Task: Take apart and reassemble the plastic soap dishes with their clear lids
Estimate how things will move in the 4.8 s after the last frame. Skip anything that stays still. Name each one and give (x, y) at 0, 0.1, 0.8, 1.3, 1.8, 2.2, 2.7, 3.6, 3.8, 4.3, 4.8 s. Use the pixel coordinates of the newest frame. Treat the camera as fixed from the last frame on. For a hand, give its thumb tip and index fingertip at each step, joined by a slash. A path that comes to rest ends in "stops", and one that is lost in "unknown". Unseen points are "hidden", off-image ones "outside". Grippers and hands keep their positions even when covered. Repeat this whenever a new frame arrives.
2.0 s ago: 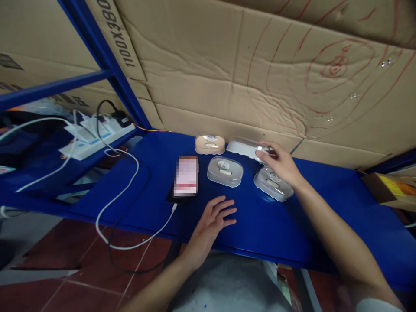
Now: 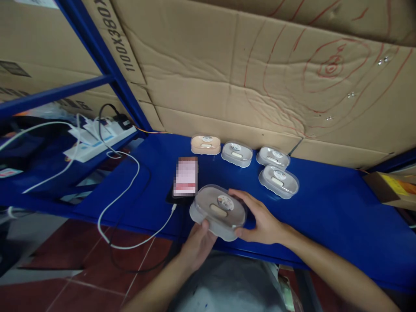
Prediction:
clear soap dish lid: (220, 206) (225, 198) (228, 169) stops
gray slotted soap dish tray: (218, 213) (216, 213) (217, 216) (228, 198) (228, 193) stops
cream soap dish base: (218, 211) (218, 210) (219, 214) (221, 213) (220, 228) (219, 235) (215, 223) stops
clear soap dish lid: (279, 179) (279, 179) (279, 179) (279, 179) (279, 179) (279, 179) (279, 179) (267, 181) (272, 175) (277, 179) (277, 179)
gray slotted soap dish tray: (278, 183) (278, 183) (278, 183) (278, 183) (278, 183) (278, 183) (278, 183) (258, 230) (256, 231) (258, 230) (272, 212)
cream soap dish base: (278, 182) (278, 182) (278, 182) (278, 182) (278, 182) (278, 182) (273, 198) (265, 230) (261, 231) (261, 229) (265, 243)
left hand: (205, 219)/(215, 199) (204, 216)/(214, 199) (211, 222)/(219, 198) (216, 216)/(213, 202) (201, 258)/(201, 236) (217, 263)/(224, 256) (226, 244)/(235, 238) (263, 253)/(260, 221) (258, 255)/(256, 220) (258, 252)/(257, 218) (273, 271)/(252, 216)
right hand: (232, 236)/(229, 192) (240, 215)/(234, 185) (232, 246)/(218, 203) (238, 207)/(229, 192) (232, 209)/(228, 189) (231, 211)/(227, 190) (255, 188)/(253, 167) (265, 193)/(262, 173) (265, 185)/(267, 167) (269, 256)/(249, 215) (282, 226)/(263, 199)

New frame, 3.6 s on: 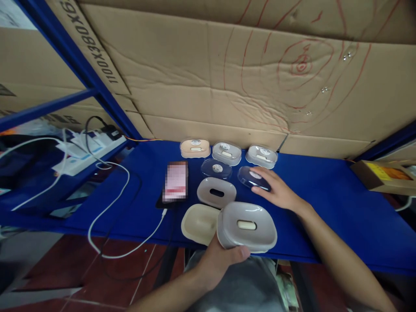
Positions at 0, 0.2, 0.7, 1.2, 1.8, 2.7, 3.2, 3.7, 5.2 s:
clear soap dish lid: (216, 169) (216, 169) (216, 169) (216, 169) (216, 169) (216, 169) (216, 169) (216, 169) (210, 182)
gray slotted soap dish tray: (216, 192) (216, 192) (216, 192) (216, 192) (216, 192) (216, 192) (216, 192) (212, 190) (208, 213)
cream soap dish base: (200, 224) (200, 224) (200, 224) (200, 224) (200, 224) (200, 224) (197, 224) (194, 228) (200, 211)
clear soap dish lid: (254, 179) (260, 173) (262, 176) stops
gray slotted soap dish tray: (247, 227) (245, 229) (245, 227) (257, 208) (251, 191) stops
cream soap dish base: (247, 225) (244, 227) (244, 225) (249, 238) (247, 231) (256, 232) (243, 238) stops
left hand: (248, 248)/(248, 218) (242, 250)/(245, 217) (242, 248)/(245, 216) (258, 265)/(241, 214) (254, 252)/(233, 208) (206, 252)/(203, 268) (191, 240)/(192, 261) (189, 229)/(194, 214) (184, 209)/(204, 203)
right hand: (253, 191)/(249, 171) (255, 183)/(256, 165) (256, 251)/(236, 213) (265, 220)/(249, 196) (257, 225)/(243, 197) (266, 215)/(256, 212) (215, 241)/(216, 236) (211, 221)/(206, 211) (211, 200)/(206, 178)

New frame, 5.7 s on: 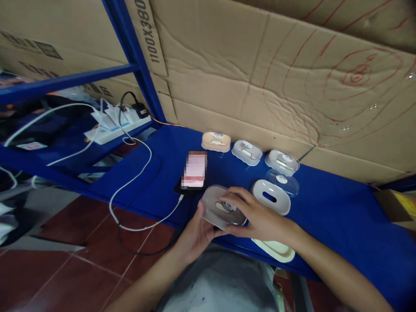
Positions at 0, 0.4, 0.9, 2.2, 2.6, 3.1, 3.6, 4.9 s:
clear soap dish lid: (223, 205) (225, 205) (229, 181) (230, 200) (224, 214) (232, 231) (232, 181) (236, 167)
gray slotted soap dish tray: (222, 209) (222, 209) (228, 185) (227, 205) (222, 215) (221, 229) (230, 185) (235, 170)
cream soap dish base: (221, 207) (224, 207) (230, 184) (228, 204) (224, 211) (228, 197) (231, 184) (235, 169)
cream soap dish base: (275, 248) (275, 248) (275, 248) (275, 248) (275, 248) (275, 248) (275, 248) (263, 225)
left hand: (203, 199)/(221, 197) (205, 199)/(221, 198) (212, 203)/(222, 195) (215, 213)/(226, 210) (224, 237)/(223, 207) (236, 254)/(232, 215) (216, 219)/(223, 194) (229, 222)/(231, 204)
right hand: (228, 231)/(219, 199) (230, 231)/(221, 200) (233, 198)/(227, 177) (236, 222)/(230, 189) (238, 232)/(227, 208) (231, 243)/(229, 208) (231, 202)/(230, 171) (253, 238)/(255, 232)

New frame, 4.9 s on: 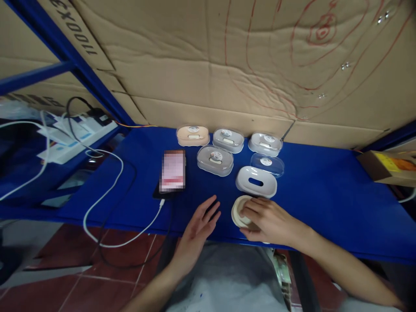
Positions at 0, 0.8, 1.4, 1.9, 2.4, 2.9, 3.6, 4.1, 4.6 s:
clear soap dish lid: (267, 165) (267, 165) (267, 165) (267, 165) (265, 165) (253, 178) (228, 205) (255, 166) (250, 167)
gray slotted soap dish tray: (256, 182) (245, 183) (226, 209) (220, 208) (226, 208) (226, 209) (226, 210) (254, 171) (248, 171)
cream soap dish base: (247, 214) (229, 213) (226, 208) (221, 207) (226, 207) (227, 208) (226, 208) (254, 170) hidden
left hand: (213, 218)/(214, 199) (213, 209)/(223, 201) (209, 211)/(217, 200) (205, 211)/(216, 196) (204, 207)/(214, 194) (204, 205)/(222, 199) (204, 204)/(221, 198) (208, 205)/(224, 196) (220, 218)/(231, 212)
right hand: (242, 227)/(243, 220) (250, 198)/(243, 190) (233, 234)/(225, 224) (234, 228)/(226, 212) (263, 174)/(264, 155) (254, 197)/(252, 169) (236, 233)/(227, 198) (257, 183)/(257, 158) (210, 156)/(203, 137)

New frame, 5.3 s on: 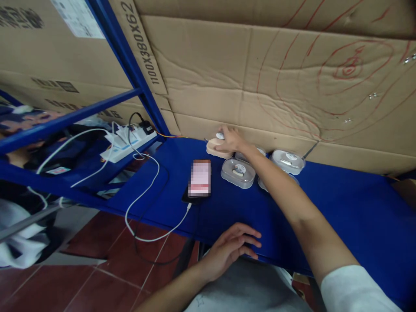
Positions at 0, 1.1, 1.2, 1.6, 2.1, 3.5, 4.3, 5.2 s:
clear soap dish lid: (220, 141) (235, 191) (244, 204) (243, 193) (238, 189) stops
peach slotted soap dish tray: (219, 148) (234, 193) (243, 207) (241, 216) (244, 225) (244, 221) (241, 208) (247, 215)
cream soap dish base: hidden (235, 192) (243, 206) (241, 216) (243, 225) (230, 260) (231, 230) (211, 231)
left hand: (246, 238)/(255, 235) (223, 230)/(207, 208) (228, 231)/(211, 208) (240, 243)/(243, 223) (241, 242)/(243, 232) (224, 285)/(220, 232) (225, 249)/(223, 230) (191, 230)/(193, 211)
right hand: (215, 150)/(218, 132) (244, 212)/(232, 177) (252, 228)/(241, 192) (248, 209)/(242, 189) (246, 200)/(239, 181) (254, 243)/(245, 219) (256, 227)/(244, 212) (247, 256)/(239, 239)

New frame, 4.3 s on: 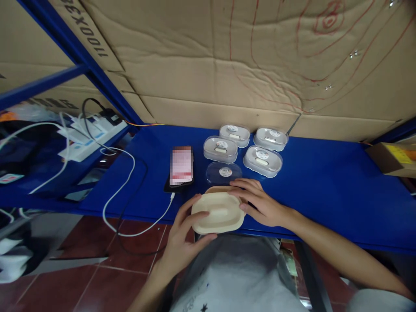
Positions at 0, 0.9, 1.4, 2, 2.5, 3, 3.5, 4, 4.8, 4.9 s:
gray soap dish with clear lid: (234, 135) (234, 135) (234, 135) (234, 135) (234, 135) (234, 135) (234, 135) (234, 135) (193, 135) (181, 134)
clear soap dish lid: (224, 173) (224, 173) (224, 173) (224, 173) (245, 183) (229, 209) (229, 205) (228, 204) (231, 207) (231, 207)
peach slotted soap dish tray: (224, 190) (231, 196) (231, 187) (217, 204) (221, 214) (228, 212) (227, 208) (226, 206) (229, 209) (229, 209)
cream soap dish base: (218, 212) (198, 216) (196, 210) (218, 203) (221, 212) (227, 209) (226, 205) (224, 204) (227, 206) (227, 206)
left hand: (212, 230)/(208, 213) (174, 219)/(176, 200) (173, 211)/(183, 195) (201, 202)/(204, 191) (204, 212)/(207, 198) (209, 205)/(219, 196) (209, 200)/(215, 194) (208, 202)/(216, 193) (214, 209)/(217, 194) (215, 209)/(218, 194)
right hand: (240, 206)/(228, 193) (234, 233)/(223, 219) (246, 216)/(242, 202) (235, 223)/(223, 208) (242, 200)/(235, 178) (236, 236)/(223, 213) (235, 234)/(222, 205) (236, 238)/(222, 205) (219, 124)/(219, 120) (209, 149)/(207, 136)

